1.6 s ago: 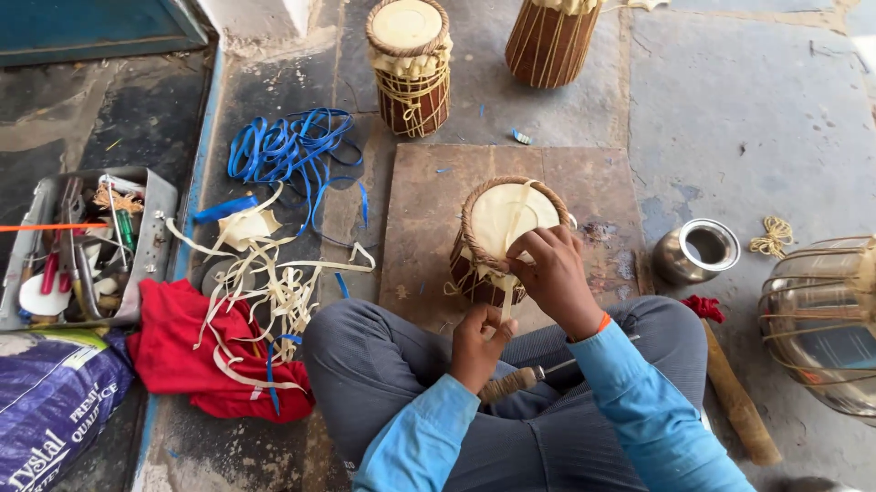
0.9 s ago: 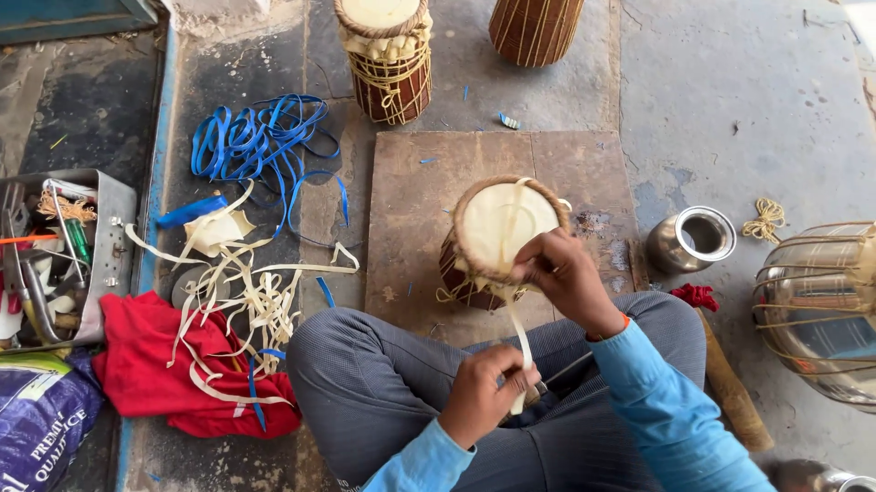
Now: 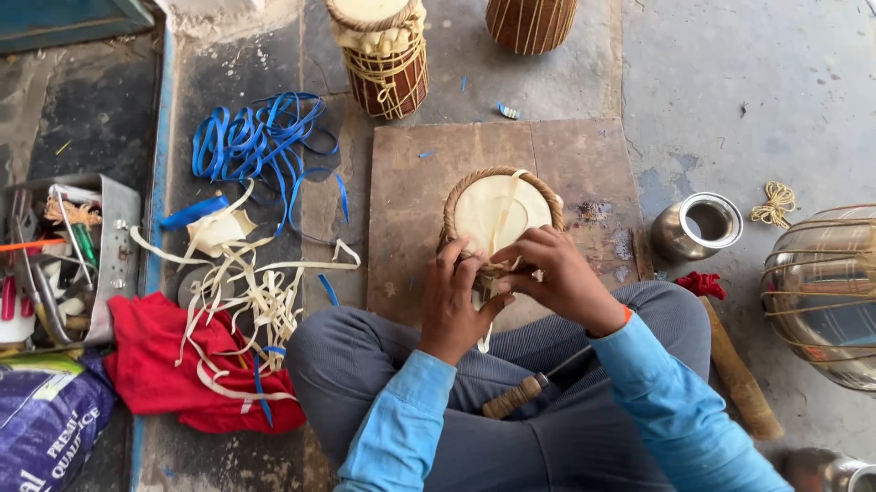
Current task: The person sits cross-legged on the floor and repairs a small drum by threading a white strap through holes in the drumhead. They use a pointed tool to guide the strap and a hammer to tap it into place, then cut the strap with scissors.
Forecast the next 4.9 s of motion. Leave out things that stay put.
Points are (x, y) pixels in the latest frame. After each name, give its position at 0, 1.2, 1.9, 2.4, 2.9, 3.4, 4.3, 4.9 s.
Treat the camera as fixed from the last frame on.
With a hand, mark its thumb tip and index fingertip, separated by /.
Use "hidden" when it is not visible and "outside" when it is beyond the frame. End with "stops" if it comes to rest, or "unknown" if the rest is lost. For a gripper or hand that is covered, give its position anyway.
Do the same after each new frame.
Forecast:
white lacing strap: (494, 247) (492, 287) (502, 251) (505, 275) (531, 265) (534, 239) (532, 293) (577, 225)
left hand: (514, 297)/(481, 259) (494, 343)/(496, 354) (497, 318)/(493, 320) (490, 334)/(490, 333) (496, 314)/(489, 319) (503, 332)/(495, 330) (514, 369)/(507, 366) (496, 316)/(494, 318)
right hand: (503, 278)/(500, 259) (492, 265)/(492, 255) (511, 255)/(511, 250) (504, 270)/(508, 258) (512, 261)/(514, 253) (519, 274)/(526, 256) (518, 291)/(524, 271) (535, 229)/(532, 235)

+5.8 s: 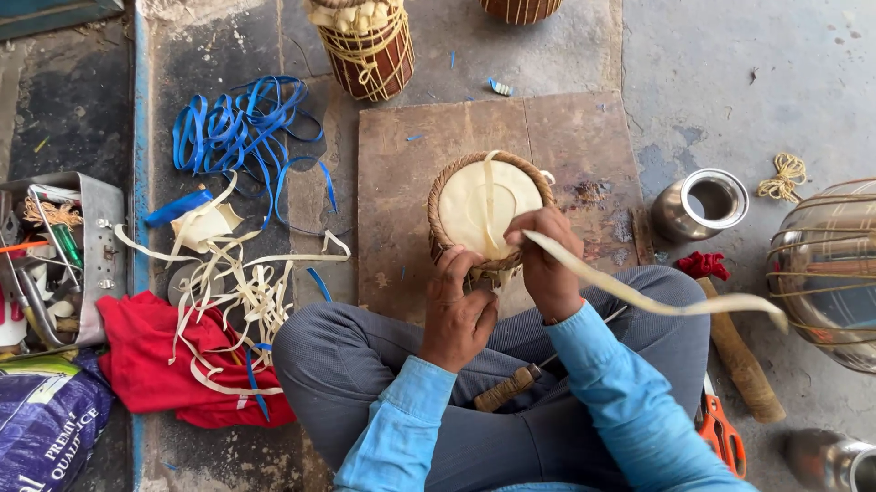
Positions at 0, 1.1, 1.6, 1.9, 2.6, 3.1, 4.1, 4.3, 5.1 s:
white lacing strap: (545, 243) (530, 260) (536, 265) (533, 259) (538, 173) (545, 150) (514, 134) (513, 149) (510, 321)
orange-handled scissors: (716, 421) (716, 421) (716, 421) (716, 421) (716, 421) (716, 421) (716, 421) (716, 421) (759, 432)
left hand: (496, 303)/(491, 300) (510, 276)/(498, 278) (504, 278)/(498, 272) (500, 274)/(495, 273) (500, 276)/(494, 274) (499, 275)/(493, 273) (475, 171)/(472, 165) (485, 172)/(480, 168) (513, 369)/(515, 358)
right hand: (506, 233)/(511, 235) (507, 223)/(513, 225) (499, 245)/(504, 239) (494, 235)/(502, 235) (549, 130)/(540, 148) (577, 65)/(565, 97) (672, 375)/(664, 373) (746, 400)/(751, 395) (751, 461)/(734, 448)

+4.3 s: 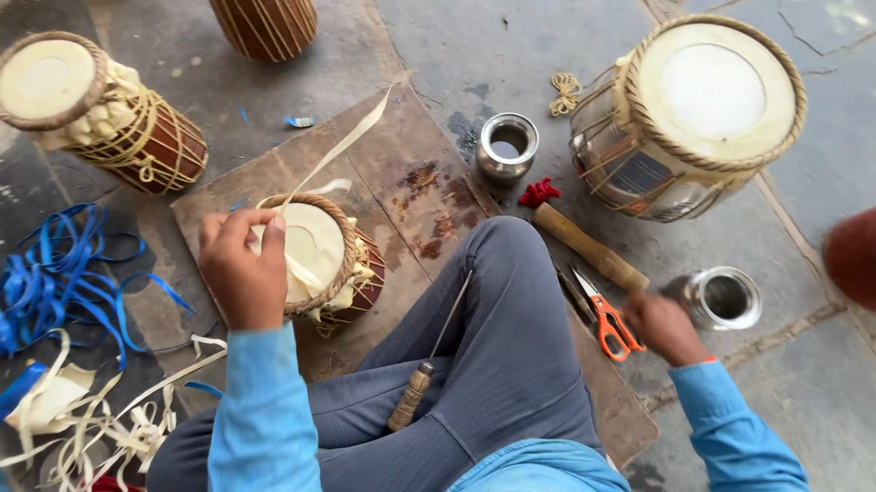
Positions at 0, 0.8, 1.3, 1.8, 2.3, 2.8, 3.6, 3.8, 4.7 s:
small wooden drum with braided rim: (318, 260) (318, 260) (318, 260) (318, 260) (318, 260) (311, 348) (347, 333) (352, 333) (333, 354)
white lacing strap: (296, 193) (369, 349) (347, 366) (347, 376) (341, 389) (328, 447) (351, 465) (348, 474) outside
orange-handled scissors: (606, 316) (643, 324) (532, 406) (431, 433) (404, 422) (412, 434) (414, 486) (414, 484) outside
left hand: (280, 226)/(271, 224) (387, 393)/(389, 379) (364, 418)/(365, 389) (357, 439)/(368, 442) (347, 455)/(361, 464) outside outside outside outside
right hand: (617, 305)/(621, 297) (643, 352)/(632, 346) (576, 420)/(552, 384) (462, 475)/(426, 418) (425, 437)/(391, 414) (430, 454)/(396, 440) outside outside/(392, 491) outside

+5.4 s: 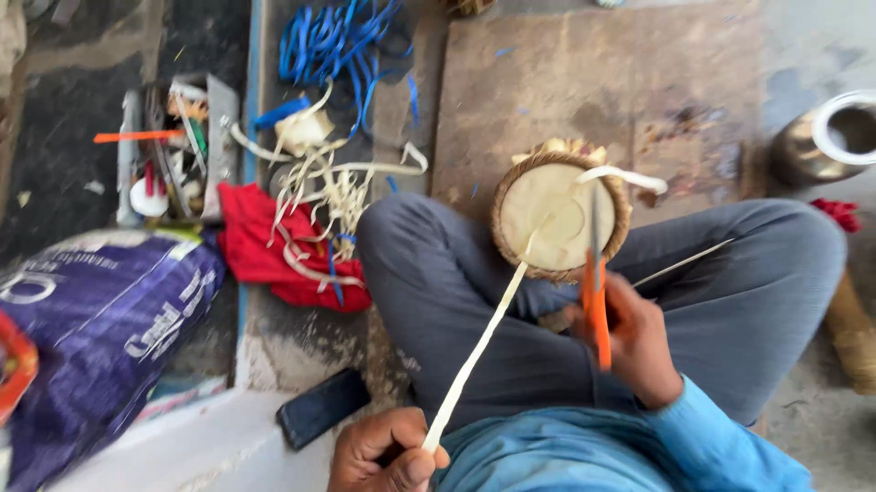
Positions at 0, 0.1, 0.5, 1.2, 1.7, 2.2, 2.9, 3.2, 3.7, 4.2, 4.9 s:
small wooden drum with braided rim: (558, 210) (564, 204) (559, 149) (579, 128) stops
white lacing strap: (490, 328) (494, 321) (536, 260) (607, 223) (640, 214) (633, 207) (613, 208) (616, 213) (582, 224) (597, 217) (624, 231)
orange-handled scissors: (595, 280) (617, 263) (625, 150) (718, 378) (664, 408) (660, 408) (658, 405) (662, 405) (631, 384) (644, 386) (667, 414)
left hand: (425, 459)/(432, 464) (441, 456)/(451, 448) (509, 415)/(520, 401) (625, 327)/(623, 312) (660, 321)/(652, 313) (658, 309)/(649, 307) (639, 307)/(635, 305) (645, 308)/(639, 307) (594, 293)/(592, 291) (615, 296)/(610, 294) (638, 290)/(629, 292)
right hand: (570, 319)/(573, 277) (576, 279)/(593, 247) (595, 184)/(621, 152) (683, 440)/(684, 371) (632, 453)/(649, 413) (627, 442)/(644, 406) (629, 442)/(651, 420) (628, 440)/(650, 421) (634, 420)/(652, 420) (633, 428)/(656, 424) (635, 430)/(660, 418)

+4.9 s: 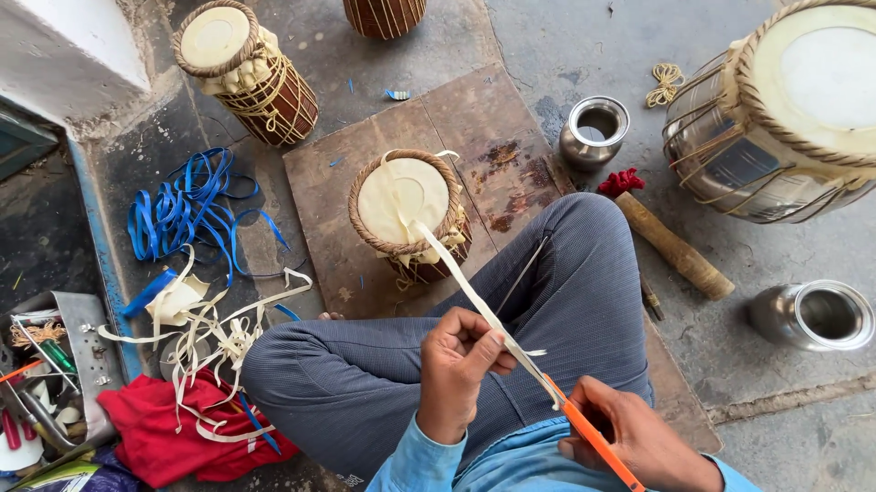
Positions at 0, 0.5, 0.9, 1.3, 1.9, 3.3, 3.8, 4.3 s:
white lacing strap: (465, 287) (467, 291) (466, 293) (465, 292) (473, 299) (474, 310) (472, 312) (467, 311)
orange-handled scissors: (575, 417) (572, 415) (570, 409) (561, 402) (563, 401) (564, 400) (563, 399) (556, 395)
left hand: (497, 329)/(493, 333) (502, 335)/(498, 340) (485, 322)/(485, 326) (490, 326)/(490, 330) (500, 336)/(500, 339) (492, 329)/(490, 336) (484, 327)/(484, 334) (470, 322)/(471, 326)

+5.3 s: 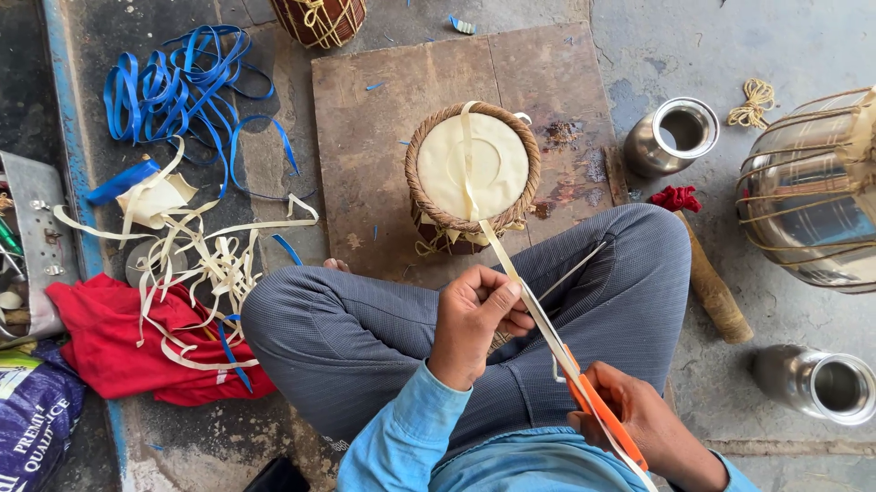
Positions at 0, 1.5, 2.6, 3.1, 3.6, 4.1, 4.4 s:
small wooden drum with braided rim: (471, 176) (471, 176) (471, 176) (471, 176) (471, 176) (471, 176) (486, 197)
white lacing strap: (515, 279) (509, 268) (508, 272) (530, 262) stops
orange-handled scissors: (580, 383) (553, 348) (534, 338) (568, 345) (693, 361) (702, 397) (702, 397)
wooden-handled awl: (550, 291) (550, 291) (550, 291) (550, 291) (550, 291) (550, 291) (515, 356)
thin white strap offcut: hidden hidden hidden (529, 334) (495, 338) hidden hidden
left hand: (516, 286)/(515, 294) (504, 267)/(503, 274) (487, 248)/(491, 255) (482, 250)/(491, 263) (470, 310)/(477, 307) (263, 258)/(254, 239) (498, 215)/(491, 210)
right hand: (564, 421)/(576, 406) (553, 394)/(564, 385) (531, 378)/(542, 371) (559, 386)/(565, 375) (670, 374)/(712, 380) (681, 365)/(694, 349) (518, 382)/(514, 375)

